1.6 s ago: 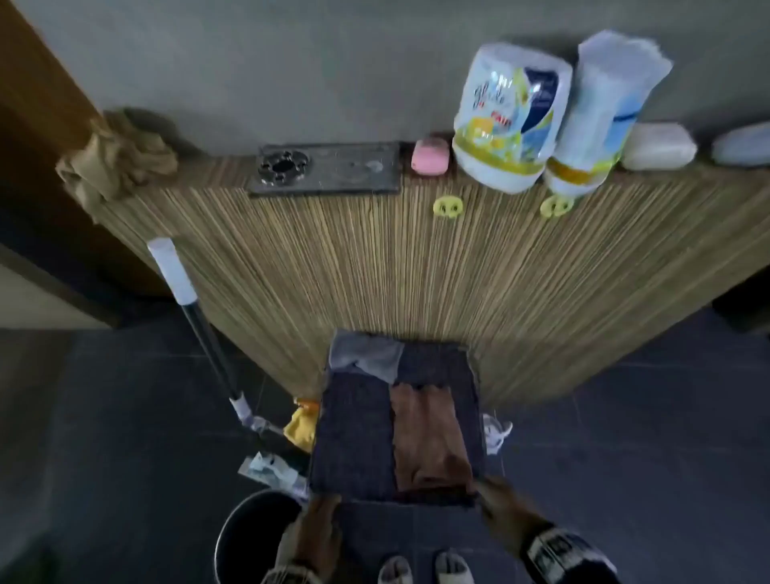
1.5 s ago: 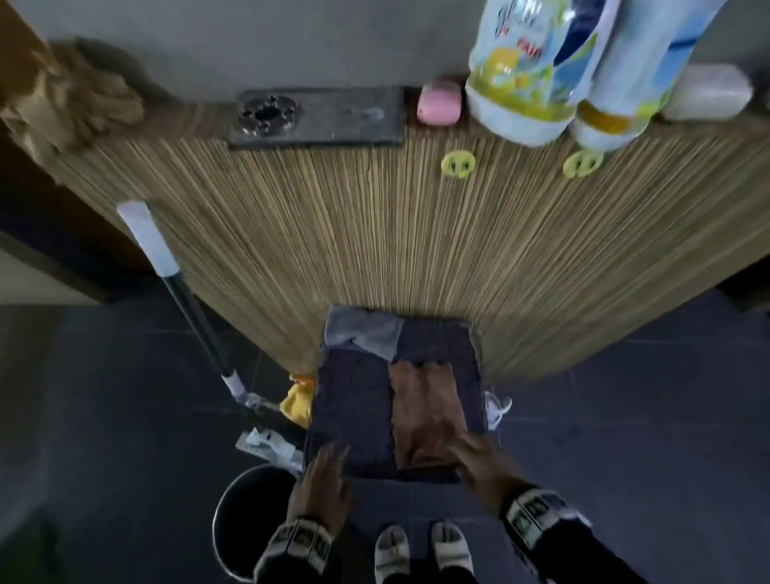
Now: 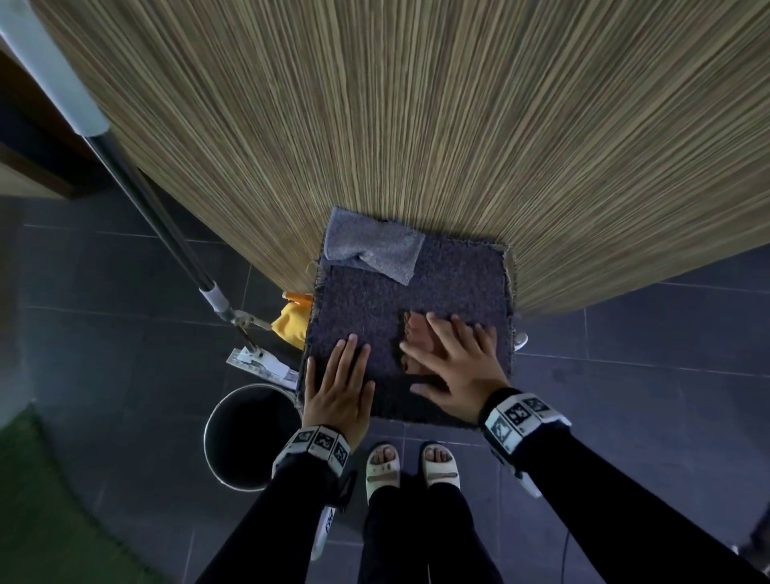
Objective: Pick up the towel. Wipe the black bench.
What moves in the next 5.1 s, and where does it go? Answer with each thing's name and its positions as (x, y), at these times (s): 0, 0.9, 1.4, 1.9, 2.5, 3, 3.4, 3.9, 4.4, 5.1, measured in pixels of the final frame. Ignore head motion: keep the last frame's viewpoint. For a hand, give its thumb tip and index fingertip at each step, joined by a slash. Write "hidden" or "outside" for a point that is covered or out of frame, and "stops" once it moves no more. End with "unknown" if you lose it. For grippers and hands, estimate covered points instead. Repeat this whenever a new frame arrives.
small brown towel: (423, 341) (503, 402) (551, 451) (415, 566) outside hidden hidden hidden hidden outside
left hand: (367, 380)/(360, 341) (406, 411)/(406, 377) (406, 479)/(399, 431) outside/(304, 581) outside outside unknown
right hand: (417, 392)/(411, 353) (476, 413)/(471, 386) (521, 469)/(511, 434) outside/(373, 567) outside unknown

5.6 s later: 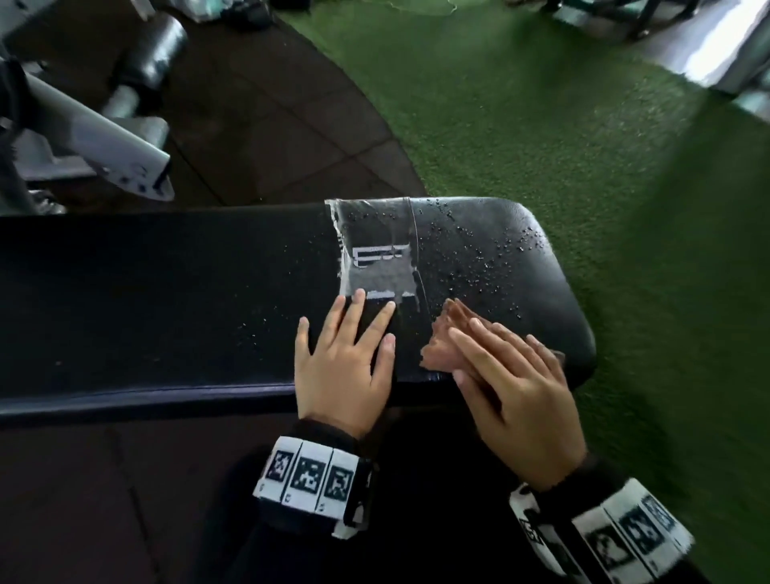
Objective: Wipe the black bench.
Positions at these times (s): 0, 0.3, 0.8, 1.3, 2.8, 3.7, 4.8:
small brown towel: (455, 341) (449, 303) (496, 344) (524, 291) (487, 372) (556, 306) (548, 254)
left hand: (389, 337)/(391, 301) (390, 337)/(393, 304) (390, 338)/(391, 303) (389, 339)/(389, 304) (388, 338)/(388, 300) (388, 336)/(388, 299) (391, 333)/(373, 286)
right hand: (461, 373)/(455, 333) (443, 325)/(438, 293) (483, 380)/(474, 344) (523, 307)/(517, 278) (442, 378)/(507, 351) (542, 324)/(573, 293) (533, 245)/(515, 225)

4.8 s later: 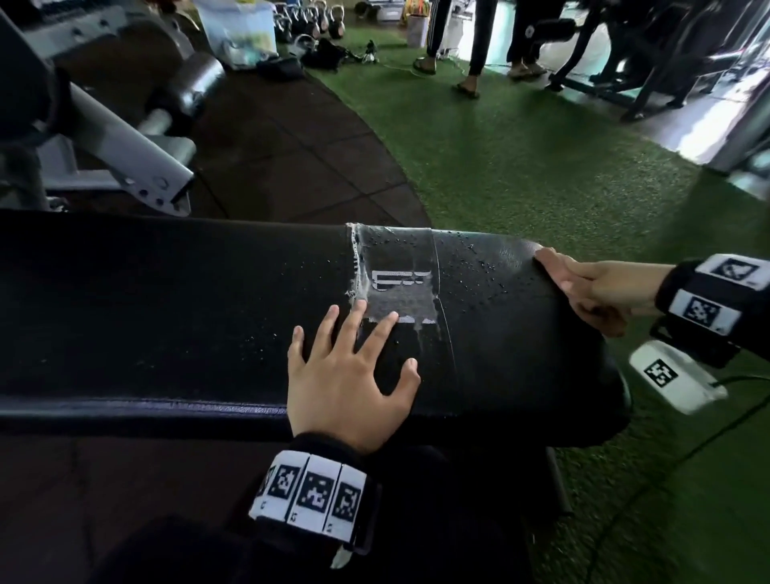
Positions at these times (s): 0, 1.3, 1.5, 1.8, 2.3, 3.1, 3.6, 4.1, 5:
small brown towel: (575, 293) (502, 243) (440, 253) (517, 282) (456, 286) (518, 244) (408, 233) (399, 232) (384, 230)
left hand: (412, 358)/(393, 308) (410, 359)/(392, 314) (410, 359)/(393, 314) (411, 359)/(392, 314) (412, 359)/(393, 308) (327, 352)/(313, 300) (320, 350)/(306, 296) stops
right hand: (559, 283)/(540, 260) (502, 248)/(485, 218) (446, 264)/(431, 233) (530, 308)/(490, 278) (472, 305)/(433, 285) (509, 235)/(484, 223) (380, 227)/(380, 228) (379, 223)/(364, 218) (398, 228)/(369, 205)

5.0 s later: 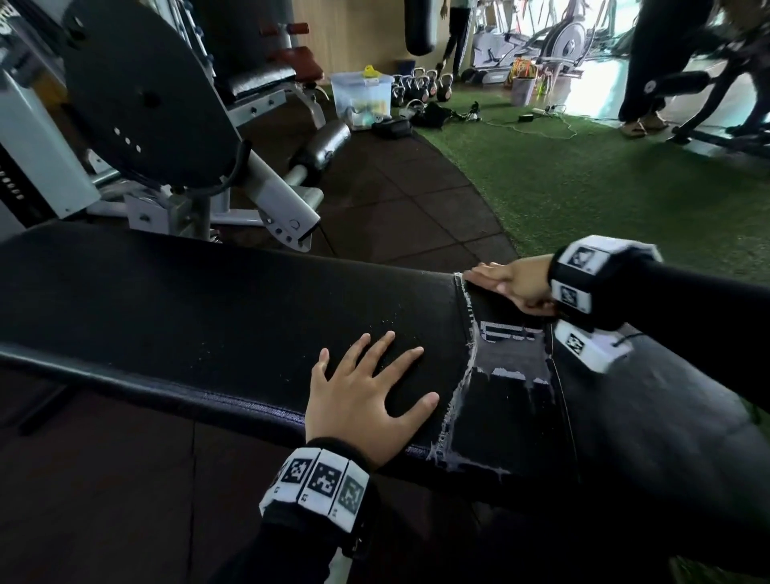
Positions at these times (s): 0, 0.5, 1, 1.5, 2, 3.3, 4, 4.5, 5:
small brown towel: (493, 283) (505, 320) (475, 291) (538, 374) (427, 367) (523, 381) (474, 441) (501, 446) (468, 467)
left hand: (436, 392)/(419, 339) (434, 393)/(419, 337) (435, 393)/(419, 337) (417, 385)/(420, 346) (365, 368)/(380, 338) (361, 367)/(378, 337) (382, 361)/(368, 333) (535, 451)/(450, 391) (499, 465)/(397, 435)
right hand: (508, 283)/(480, 258) (541, 332)/(500, 312) (490, 301)/(462, 285) (558, 412)/(516, 366) (436, 399)/(398, 363) (533, 412)/(493, 365) (514, 426)/(489, 382) (598, 428)/(575, 393) (608, 429)/(582, 396)

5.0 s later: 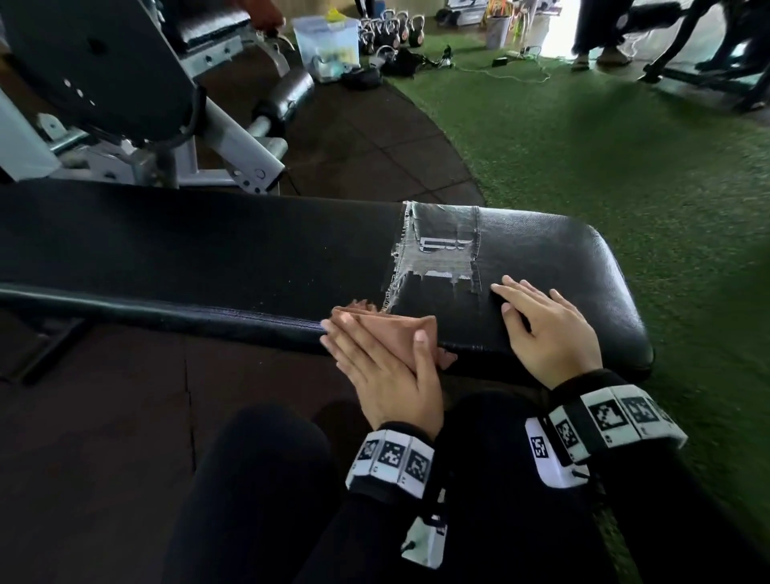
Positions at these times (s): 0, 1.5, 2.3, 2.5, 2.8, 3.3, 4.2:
small brown towel: (397, 336) (322, 280) (328, 289) (287, 283) (223, 274) (341, 277) (321, 276)
left hand: (420, 331)/(341, 318) (336, 267)/(313, 237) (343, 269)/(328, 246) (353, 303)/(349, 267) (235, 258)/(232, 256) (347, 258)/(336, 233) (259, 262)/(258, 239)
right hand: (511, 304)/(494, 283) (398, 294)/(407, 279) (400, 293)/(406, 281) (399, 294)/(406, 279) (398, 294)/(405, 281) (398, 296)/(404, 272) (314, 284)/(307, 260)

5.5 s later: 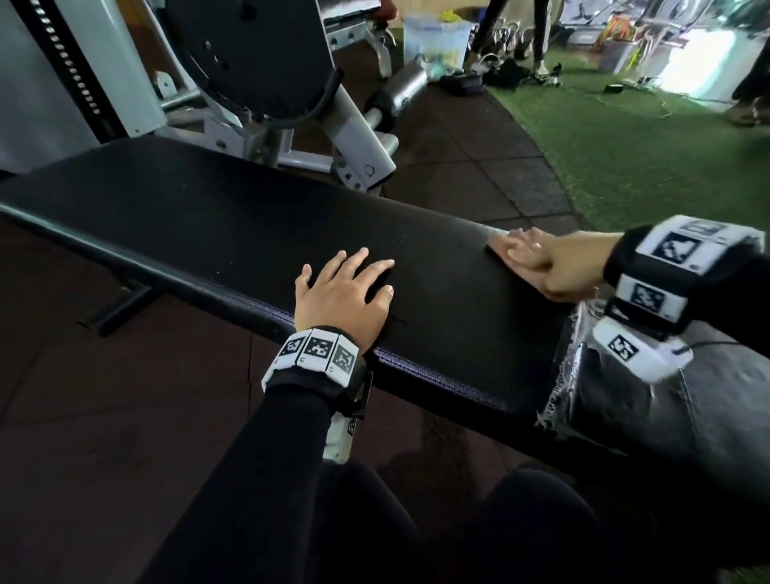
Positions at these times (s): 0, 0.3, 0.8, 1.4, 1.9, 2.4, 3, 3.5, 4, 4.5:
small brown towel: (526, 264) (495, 247) (504, 230) (510, 234) (402, 315) (500, 234) (389, 202) (393, 200) (336, 233) (365, 189)
left hand: (387, 282)/(392, 256) (356, 269)/(359, 246) (302, 259)/(288, 234) (309, 256)/(292, 223) (307, 252)/(293, 223) (307, 257)/(291, 225) (309, 255)/(289, 225) (269, 251)/(221, 222) (268, 247)/(220, 213) (269, 245)/(222, 214)
right hand: (523, 264)/(508, 242) (511, 263)/(497, 233) (523, 238)/(489, 223) (530, 255)/(510, 228) (446, 338)/(396, 337) (516, 248)/(502, 227) (399, 197)/(395, 203) (402, 196)/(394, 199) (356, 262)/(322, 236) (369, 202)/(354, 184)

